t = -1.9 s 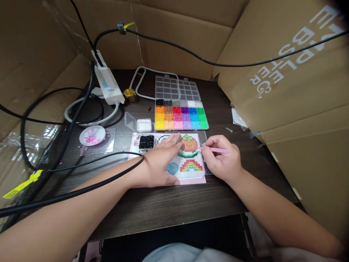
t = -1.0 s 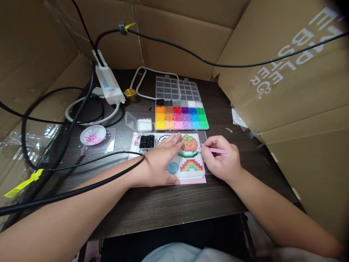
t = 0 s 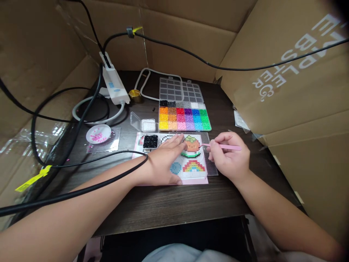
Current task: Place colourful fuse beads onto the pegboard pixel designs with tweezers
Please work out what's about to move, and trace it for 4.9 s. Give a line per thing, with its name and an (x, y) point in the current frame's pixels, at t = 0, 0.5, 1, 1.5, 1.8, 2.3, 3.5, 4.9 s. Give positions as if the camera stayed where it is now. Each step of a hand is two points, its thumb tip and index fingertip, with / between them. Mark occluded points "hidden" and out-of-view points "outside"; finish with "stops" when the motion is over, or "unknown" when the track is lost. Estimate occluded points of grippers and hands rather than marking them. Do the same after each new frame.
pink tweezers: (222, 146) (169, 125) (161, 128) (162, 129) (162, 129) (169, 125) (219, 152) (218, 153)
left hand: (180, 183)/(186, 143) (181, 186)/(188, 149) (181, 189)/(187, 156) (182, 190)/(187, 158) (182, 189)/(186, 159) (181, 189)/(188, 150) unknown
right hand: (212, 143)/(215, 143) (162, 124)/(163, 119) (155, 131)/(154, 127) (156, 132)/(156, 131) (155, 133)/(155, 132) (158, 125)/(161, 126) (206, 149)/(207, 150) (205, 151)/(206, 152)

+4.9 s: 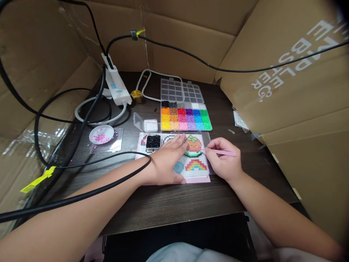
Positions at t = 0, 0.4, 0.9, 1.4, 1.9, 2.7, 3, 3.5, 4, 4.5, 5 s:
pink tweezers: (219, 151) (219, 151) (220, 152) (209, 130) (164, 131) (217, 142) (211, 146) (205, 153) (203, 154) stops
right hand: (206, 150)/(208, 151) (207, 151)/(208, 152) (207, 150)/(208, 152) (192, 132)/(198, 130) (159, 134)/(160, 134) (202, 141)/(208, 140) (195, 146)/(199, 147) (193, 153)/(193, 154) stops

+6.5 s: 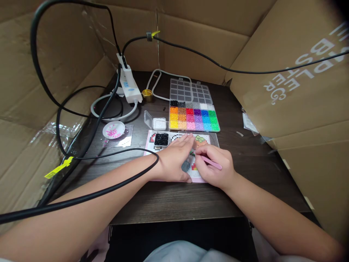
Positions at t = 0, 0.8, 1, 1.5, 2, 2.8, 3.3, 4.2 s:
pink tweezers: (207, 160) (223, 150) (210, 129) (177, 128) (181, 127) (231, 143) (230, 143) (226, 141)
left hand: (190, 182)/(195, 137) (191, 184)/(197, 138) (191, 183)/(199, 140) (191, 184)/(195, 145) (191, 185)/(196, 145) (191, 182)/(194, 137) stops
right hand: (200, 156)/(196, 158) (207, 143)/(210, 146) (194, 129)/(197, 130) (171, 132)/(167, 131) (170, 129)/(172, 132) (217, 141)/(218, 143) (221, 146)/(217, 144) (218, 144)/(215, 143)

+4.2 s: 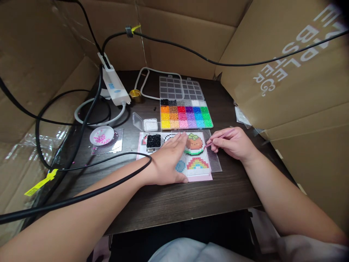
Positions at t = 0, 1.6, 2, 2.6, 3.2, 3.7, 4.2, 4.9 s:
pink tweezers: (219, 138) (178, 125) (224, 141) (226, 145) (222, 143) (221, 143) (224, 138) (228, 117)
right hand: (211, 141)/(208, 141) (163, 126)/(167, 129) (215, 141)/(214, 146) (215, 143)/(213, 145) (212, 144)/(212, 144) (212, 145)/(210, 144) (216, 138)/(216, 138) (219, 115)/(221, 117)

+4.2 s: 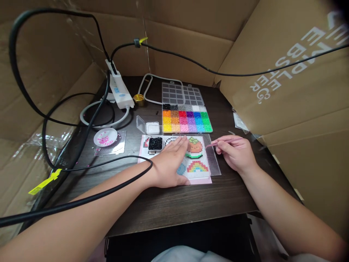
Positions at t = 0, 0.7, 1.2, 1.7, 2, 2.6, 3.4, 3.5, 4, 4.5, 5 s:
pink tweezers: (224, 142) (227, 122) (228, 122) (229, 122) (229, 122) (217, 142) (216, 142) (216, 142) (227, 126) (230, 122) (222, 135)
right hand: (216, 142)/(215, 142) (219, 120)/(220, 122) (221, 117)/(222, 120) (223, 116)/(223, 120) (223, 116)/(223, 121) (211, 147)/(210, 144) (209, 146)/(208, 145) (210, 146)/(208, 144) (222, 124)/(222, 126) (221, 120)/(222, 122) (218, 135)/(217, 134)

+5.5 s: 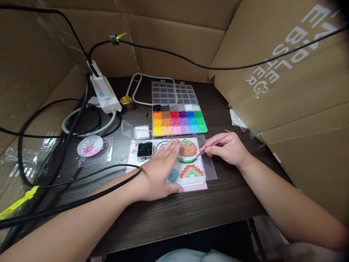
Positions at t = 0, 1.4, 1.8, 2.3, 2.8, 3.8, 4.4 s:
pink tweezers: (212, 146) (211, 143) (190, 124) (149, 136) (188, 125) (230, 214) (223, 214)
right hand: (203, 150)/(202, 149) (206, 147)/(205, 145) (174, 129)/(176, 132) (136, 141)/(145, 143) (179, 113)/(179, 129) (234, 210)/(223, 208) (229, 210)/(229, 218)

